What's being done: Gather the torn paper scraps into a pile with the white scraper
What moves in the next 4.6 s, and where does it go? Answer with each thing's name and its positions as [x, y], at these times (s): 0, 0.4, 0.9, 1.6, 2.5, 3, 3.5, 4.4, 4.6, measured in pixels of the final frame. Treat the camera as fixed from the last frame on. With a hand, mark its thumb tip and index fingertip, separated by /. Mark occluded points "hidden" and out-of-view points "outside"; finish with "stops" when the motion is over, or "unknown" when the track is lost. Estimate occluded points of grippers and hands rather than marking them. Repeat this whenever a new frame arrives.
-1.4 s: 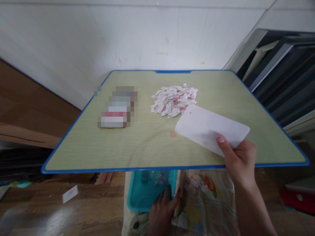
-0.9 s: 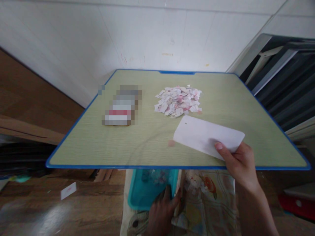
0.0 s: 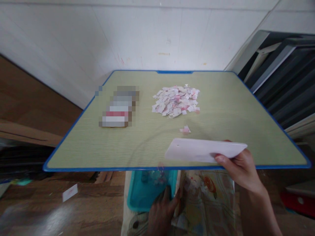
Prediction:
white plastic scraper: [206, 150] [207, 149] [225, 134] [223, 138] [224, 139] [215, 141] [210, 147] [230, 133] [247, 132]
pinkish-brown paper scrap: [186, 131] [186, 131] [182, 136] [179, 142] [178, 140] [173, 146] [167, 156] hidden hidden
white L-shaped paper scrap: [186, 129] [186, 129] [181, 134] [178, 139] [179, 133] stops
right hand: [212, 156]/[212, 156] [213, 155]/[211, 152] [230, 143]/[229, 137] [228, 146]/[227, 143] [229, 147]/[230, 144] [221, 150]/[223, 149] [217, 155]/[214, 152] [236, 144]/[237, 140] [250, 138]/[255, 133]

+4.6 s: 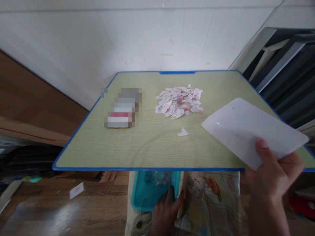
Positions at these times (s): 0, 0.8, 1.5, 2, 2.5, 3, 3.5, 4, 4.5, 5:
white plastic scraper: [253, 132] [229, 142] [227, 149] [214, 156] [215, 159] [219, 148] [225, 138] [222, 139] [223, 143] [237, 141]
white L-shaped paper scrap: [183, 132] [183, 132] [183, 132] [183, 132] [183, 132] [183, 132] [178, 135] [179, 134] [180, 140] [182, 140]
right hand: [255, 139]/[261, 134] [236, 149]/[236, 145] [233, 158]/[233, 156] [221, 165]/[221, 157] [223, 166]/[223, 163] [225, 157]/[224, 153] [231, 147]/[231, 140] [226, 149]/[226, 143] [230, 153]/[229, 149] [239, 151]/[241, 146]

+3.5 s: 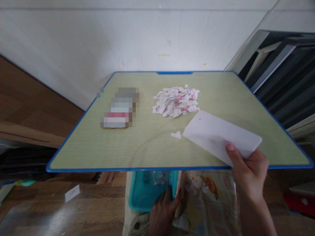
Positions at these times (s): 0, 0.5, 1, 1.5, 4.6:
white plastic scraper: [222, 137] [219, 139] [220, 143] [233, 141] hidden
right hand: [227, 146]/[227, 139] [223, 148]/[223, 143] [226, 152]/[226, 148] [236, 150]/[237, 145] unknown

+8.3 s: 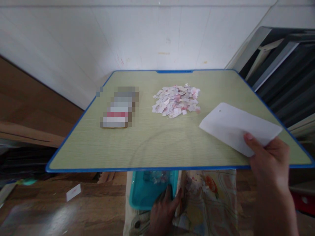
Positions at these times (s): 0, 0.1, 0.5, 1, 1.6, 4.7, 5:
white plastic scraper: [239, 128] [233, 130] [206, 138] [184, 151] [184, 155] [207, 126] [196, 132]

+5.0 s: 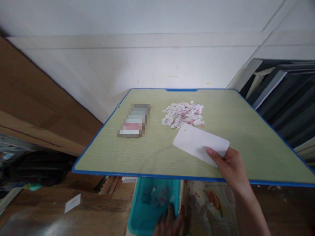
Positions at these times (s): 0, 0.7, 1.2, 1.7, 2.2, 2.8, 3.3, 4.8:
white plastic scraper: [201, 144] [207, 141] [198, 146] [204, 144] [203, 143] [212, 139] [200, 149] [203, 153]
left hand: [174, 227]/[182, 206] [172, 223]/[182, 207] [171, 222]/[182, 207] [171, 221]/[183, 207] [173, 223]/[183, 207] stops
right hand: [208, 150]/[205, 148] [211, 147]/[209, 142] [205, 152]/[205, 153] [210, 151]/[208, 146] [208, 149]/[206, 145] [218, 147]/[215, 139] [208, 154]/[208, 155] [213, 158]/[211, 153]

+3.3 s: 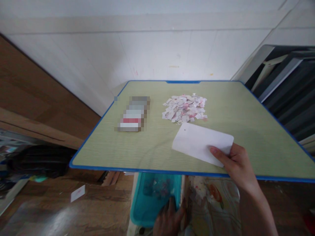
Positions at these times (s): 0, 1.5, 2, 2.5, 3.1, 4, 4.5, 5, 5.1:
white plastic scraper: [202, 144] [206, 148] [232, 129] [226, 125] [219, 127] [223, 132] [229, 134] [230, 148] [231, 151]
small white paper scrap: hidden hidden hidden hidden hidden [192, 131] [193, 137] [200, 169] [201, 173]
right hand: [211, 149]/[210, 151] [216, 153]/[214, 148] [240, 134]/[238, 128] [234, 134]/[229, 129] [231, 136]/[226, 129] [238, 136]/[233, 131] [244, 137]/[240, 129] [247, 144]/[240, 141] [245, 147]/[239, 144]

